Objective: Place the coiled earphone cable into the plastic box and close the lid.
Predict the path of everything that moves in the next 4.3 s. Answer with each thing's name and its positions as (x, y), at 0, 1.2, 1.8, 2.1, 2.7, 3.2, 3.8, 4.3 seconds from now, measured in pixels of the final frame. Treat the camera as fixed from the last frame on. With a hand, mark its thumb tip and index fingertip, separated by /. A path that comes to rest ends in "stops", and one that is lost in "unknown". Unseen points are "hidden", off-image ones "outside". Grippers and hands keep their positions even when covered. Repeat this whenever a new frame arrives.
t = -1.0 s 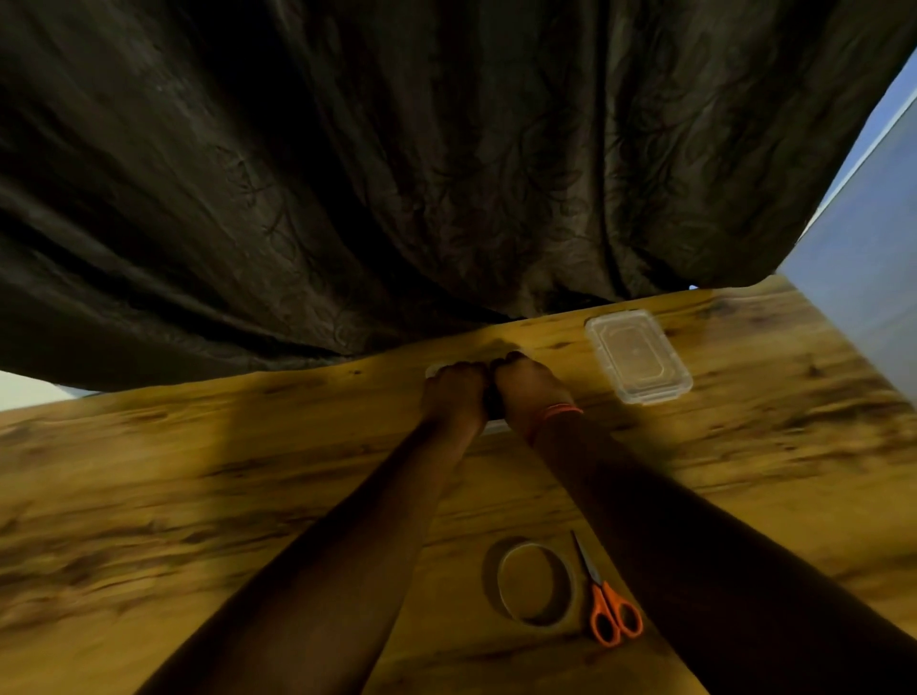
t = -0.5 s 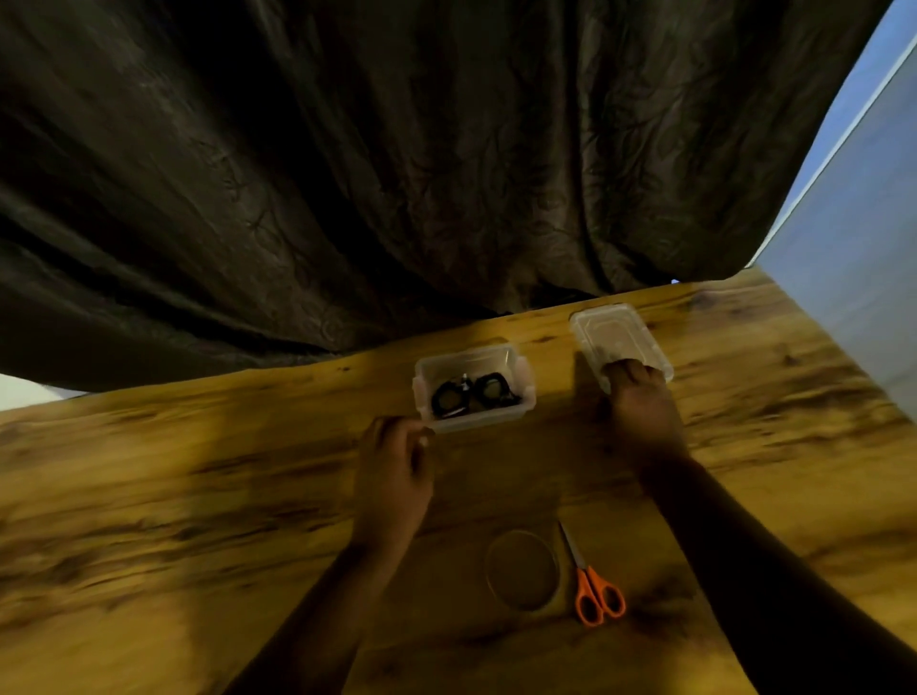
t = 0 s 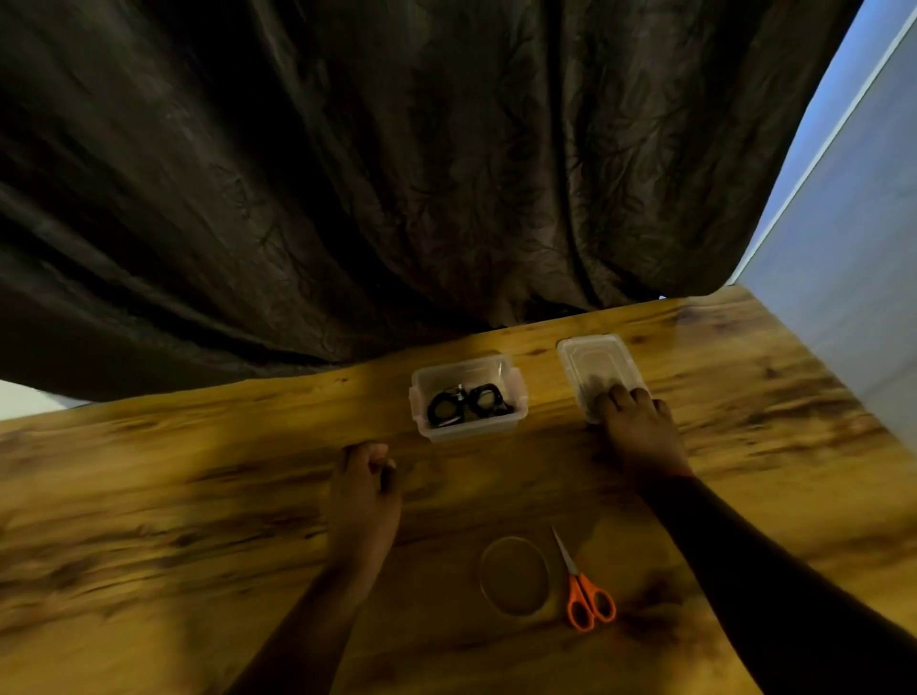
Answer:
clear plastic lid: (603, 377) (579, 465) (562, 432) (467, 386) (459, 388) (444, 390) (435, 400) (436, 400)
left hand: (392, 463)/(386, 447) (535, 486)/(542, 490) (503, 438)/(500, 413) (424, 406)/(418, 380) (414, 415)/(410, 387) (403, 420)/(394, 394) (394, 428)/(385, 397) (488, 628)/(504, 580)
right hand: (606, 461)/(610, 407) (599, 442)/(594, 414) (606, 425)/(601, 410) (518, 396)/(519, 373) (511, 404)/(510, 372) (495, 398)/(500, 361) (475, 417)/(496, 381) (583, 578)/(578, 522)

